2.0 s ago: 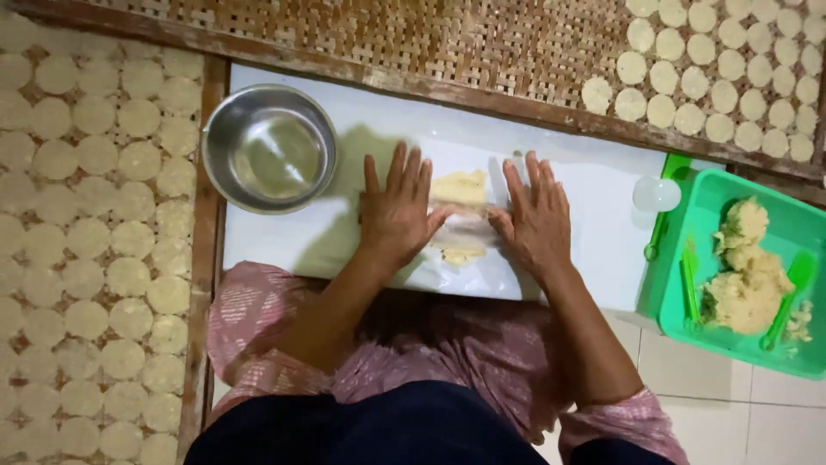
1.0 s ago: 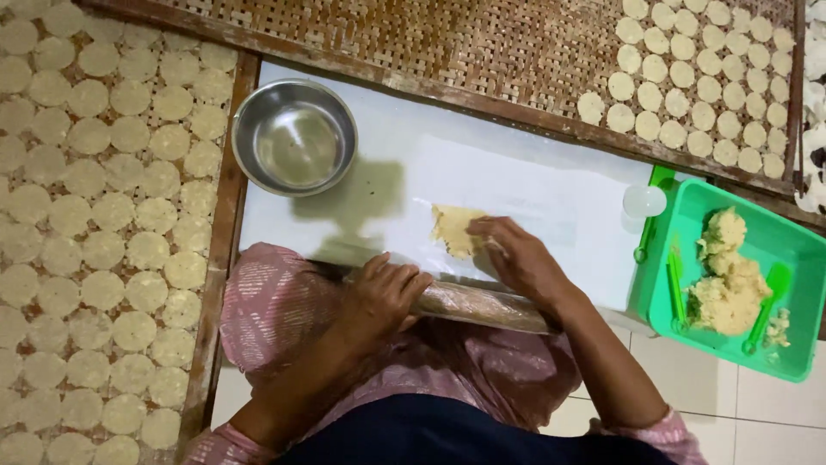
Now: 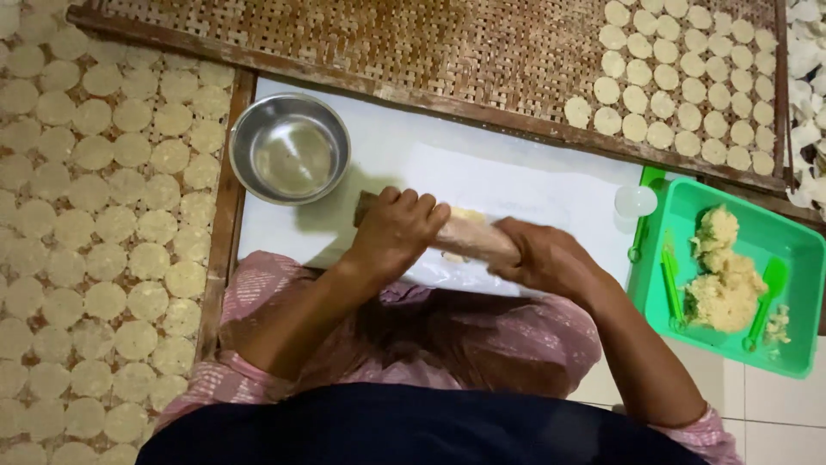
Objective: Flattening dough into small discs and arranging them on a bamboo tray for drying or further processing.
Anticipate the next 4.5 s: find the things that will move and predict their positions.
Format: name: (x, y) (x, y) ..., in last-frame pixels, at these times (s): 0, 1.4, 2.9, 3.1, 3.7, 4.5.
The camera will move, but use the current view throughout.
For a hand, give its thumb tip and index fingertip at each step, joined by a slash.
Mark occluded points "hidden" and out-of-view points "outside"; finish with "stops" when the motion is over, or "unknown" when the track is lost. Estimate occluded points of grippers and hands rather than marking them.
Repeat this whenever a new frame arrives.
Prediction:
plastic-wrapped wooden rolling pin: (454, 232) (473, 228) (467, 232) (465, 234) (454, 156) (454, 164)
left hand: (423, 223)/(436, 212) (433, 240)/(448, 205) (446, 246)/(439, 205) (424, 247)/(433, 212) (402, 202)/(391, 153) (405, 209)/(399, 160)
right hand: (499, 272)/(494, 237) (498, 255)/(487, 211) (477, 247)/(487, 202) (483, 250)/(495, 206) (462, 248)/(469, 237) (497, 236)/(487, 217)

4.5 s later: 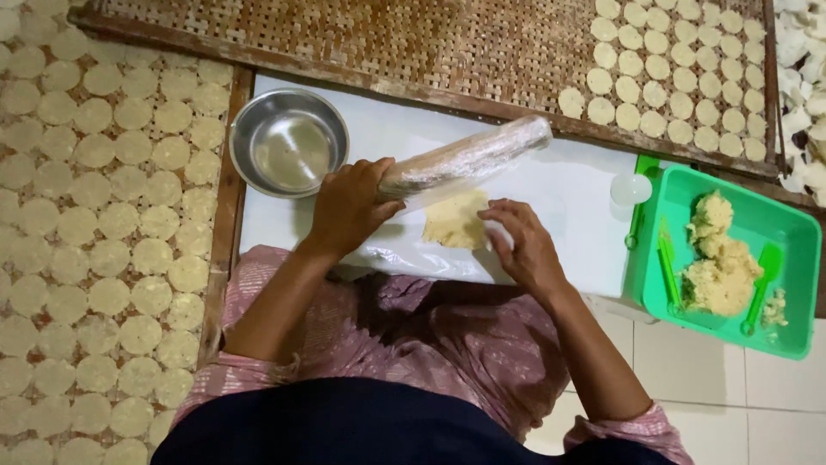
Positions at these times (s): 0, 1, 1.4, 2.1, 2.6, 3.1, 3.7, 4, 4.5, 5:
plastic-wrapped wooden rolling pin: (445, 164) (444, 175) (459, 235) (455, 198) (455, 217) (454, 252) (455, 181) (454, 190) (460, 157) (445, 138)
flattened piece of dough: (456, 218) (453, 211) (453, 211) (453, 211) (453, 211) (453, 211) (453, 211) (453, 211) (448, 214) (443, 203)
left hand: (399, 210)/(391, 162) (398, 213)/(391, 170) (417, 252)/(424, 211) (445, 182)/(444, 134) (437, 203)/(428, 167) (425, 284)/(422, 242) (441, 139)/(435, 94) (447, 183)/(434, 143) (418, 176)/(406, 156) (399, 185)/(378, 153)
right hand: (490, 234)/(480, 216) (521, 212)/(502, 199) (508, 259)/(491, 211) (480, 190)/(482, 152) (478, 210)/(486, 172) (469, 277)/(488, 229) (480, 143)/(494, 105) (475, 167)/(486, 128) (422, 252)/(420, 211) (431, 224)/(448, 164)

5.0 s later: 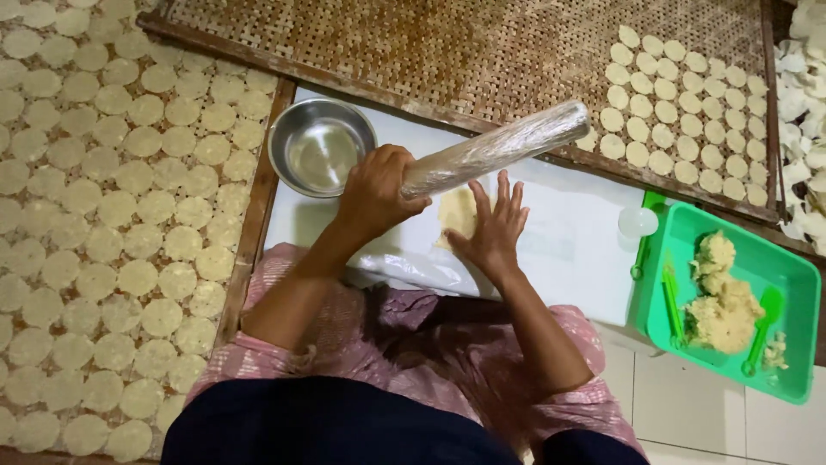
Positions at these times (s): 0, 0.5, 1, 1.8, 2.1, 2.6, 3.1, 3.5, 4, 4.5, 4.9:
plastic-wrapped wooden rolling pin: (475, 156) (457, 167) (470, 240) (475, 234) (471, 237) (468, 253) (467, 268) (469, 247) (473, 233) (469, 245) (468, 250)
left hand: (427, 195)/(411, 164) (409, 223)/(392, 191) (432, 263)/(431, 231) (476, 203)/(464, 167) (460, 211)/(451, 182) (456, 237)/(447, 206) (453, 265)/(444, 230) (458, 226)/(453, 187) (464, 189)/(456, 150) (456, 218)/(450, 185) (455, 224)/(445, 198)
right hand: (449, 236)/(472, 181) (490, 255)/(494, 242) (504, 253)/(503, 214) (500, 212)/(504, 184) (494, 214)/(499, 187) (492, 240)/(495, 213) (486, 266)/(497, 237) (494, 221)/(499, 194) (493, 192)/(502, 167) (487, 215)/(494, 188) (485, 224)/(491, 197)

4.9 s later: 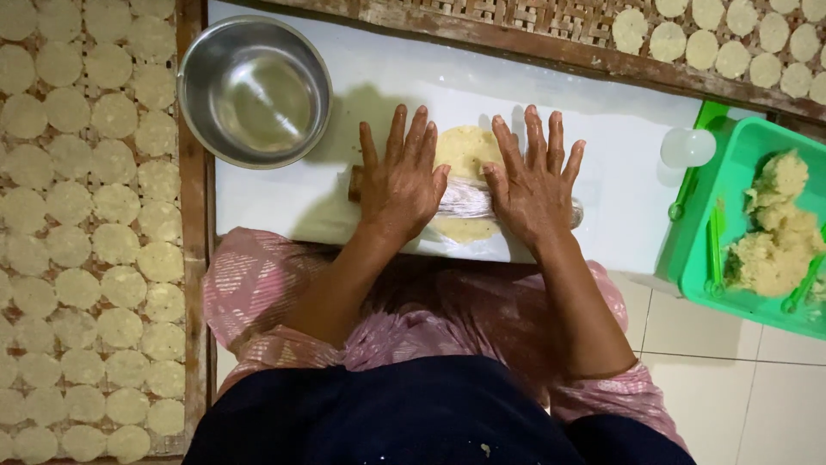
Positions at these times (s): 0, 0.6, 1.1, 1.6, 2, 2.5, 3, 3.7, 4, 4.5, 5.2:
plastic-wrapped wooden rolling pin: (465, 199) (464, 207) (465, 214) (462, 202) (454, 180) (441, 179) (440, 183) (452, 164) (454, 169) (453, 144) (457, 132)
left hand: (448, 165)/(432, 126) (447, 183)/(431, 143) (447, 198)/(434, 154) (447, 172)/(431, 128) (438, 132)/(428, 78) (434, 137)/(428, 82) (428, 144)/(424, 91) (438, 150)/(423, 102) (436, 151)/(430, 99) (443, 91)/(446, 30) (450, 69)/(446, 4)
right hand: (488, 163)/(498, 120) (481, 184)/(495, 140) (478, 204)/(500, 155) (485, 171)/(496, 128) (476, 131)/(482, 86) (476, 134)/(483, 95) (478, 136)/(478, 101) (491, 165)/(505, 119) (494, 158)/(508, 116) (506, 94)/(526, 48) (505, 75)/(529, 27)

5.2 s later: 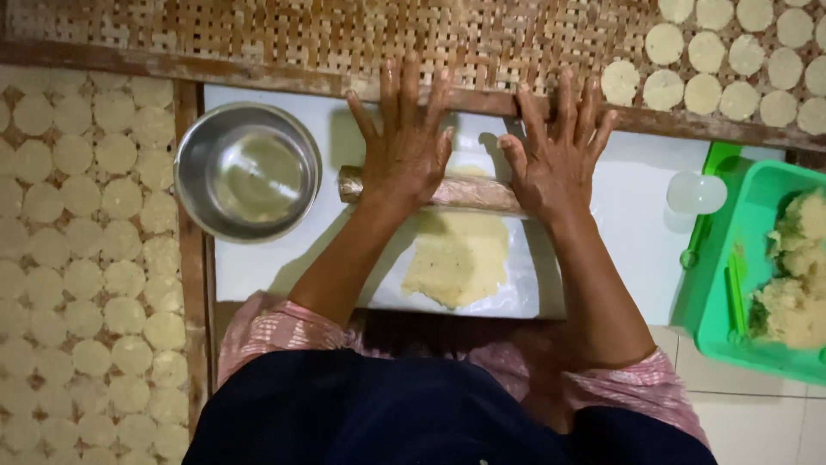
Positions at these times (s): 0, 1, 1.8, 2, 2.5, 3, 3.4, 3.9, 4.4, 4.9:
plastic-wrapped wooden rolling pin: (460, 191) (451, 236) (444, 259) (450, 275) (454, 259) (453, 273) (453, 288) (457, 250) (453, 270) (450, 242)
left hand: (449, 131)/(439, 74) (441, 225)/(416, 183) (430, 278)/(414, 234) (420, 272)/(426, 239) (438, 207)/(425, 158) (435, 238)/(422, 192) (433, 259)/(425, 218) (436, 181)/(431, 138) (455, 249)/(457, 209) (431, 264)/(432, 220)
right hand: (502, 138)/(524, 87) (484, 233)/(514, 182) (475, 286)/(505, 230) (520, 259)/(533, 206) (494, 230)/(500, 190) (503, 246)/(499, 210) (500, 270)/(506, 230) (509, 207)/(517, 168) (502, 235)/(509, 193) (450, 312)/(457, 264)

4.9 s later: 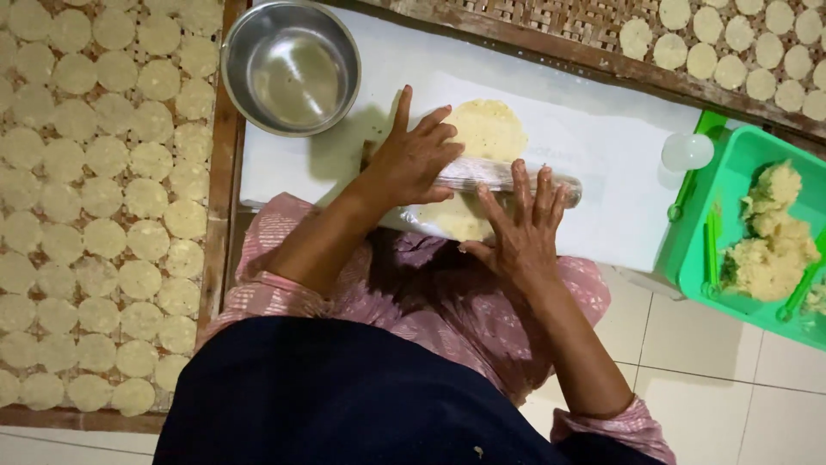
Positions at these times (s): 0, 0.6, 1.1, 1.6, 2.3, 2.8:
plastic-wrapped wooden rolling pin: (471, 173) (468, 173) (471, 177) (467, 222) (469, 200) (466, 209)
left hand: (449, 194)/(456, 150) (448, 197)/(451, 151) (457, 194)/(437, 169) (468, 238)/(459, 180) (461, 174)/(456, 126) (456, 203)/(450, 159)
right hand: (463, 241)/(479, 186) (476, 197)/(488, 182) (516, 211)/(525, 158) (491, 249)/(513, 199) (516, 187)/(523, 156) (508, 221)/(526, 182)

